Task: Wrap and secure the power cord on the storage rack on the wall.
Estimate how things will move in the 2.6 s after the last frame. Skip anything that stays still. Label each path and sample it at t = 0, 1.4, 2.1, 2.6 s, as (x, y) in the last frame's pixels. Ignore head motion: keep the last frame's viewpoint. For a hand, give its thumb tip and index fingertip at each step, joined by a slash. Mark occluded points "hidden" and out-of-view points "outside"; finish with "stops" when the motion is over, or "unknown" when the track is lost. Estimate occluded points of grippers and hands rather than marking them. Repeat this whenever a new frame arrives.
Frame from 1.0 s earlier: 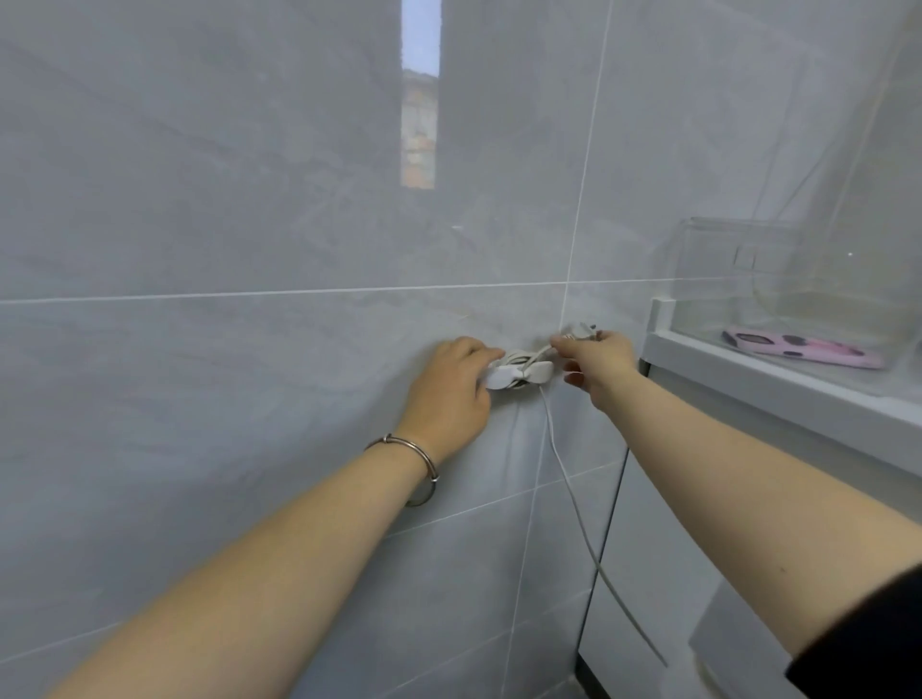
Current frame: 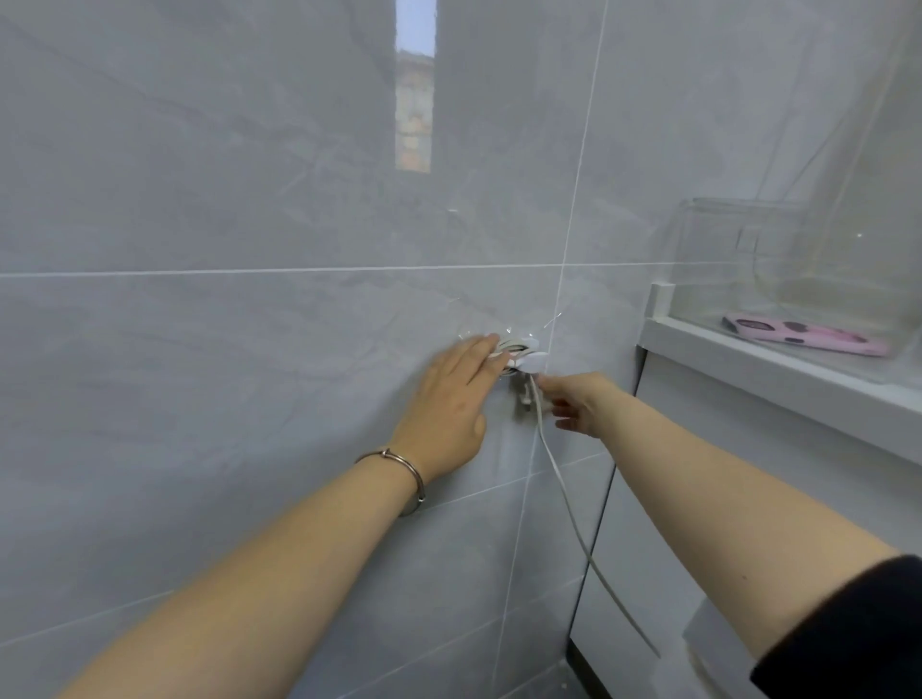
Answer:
white power cord with plug: (529, 386) (520, 374) (515, 376) (511, 376)
left hand: (467, 404)/(498, 357) (501, 385)/(511, 402) (507, 380)/(507, 370) (501, 380)/(496, 380)
right hand: (526, 378)/(541, 390) (547, 365)/(535, 376) (518, 349)/(505, 328) (522, 356)/(506, 334)

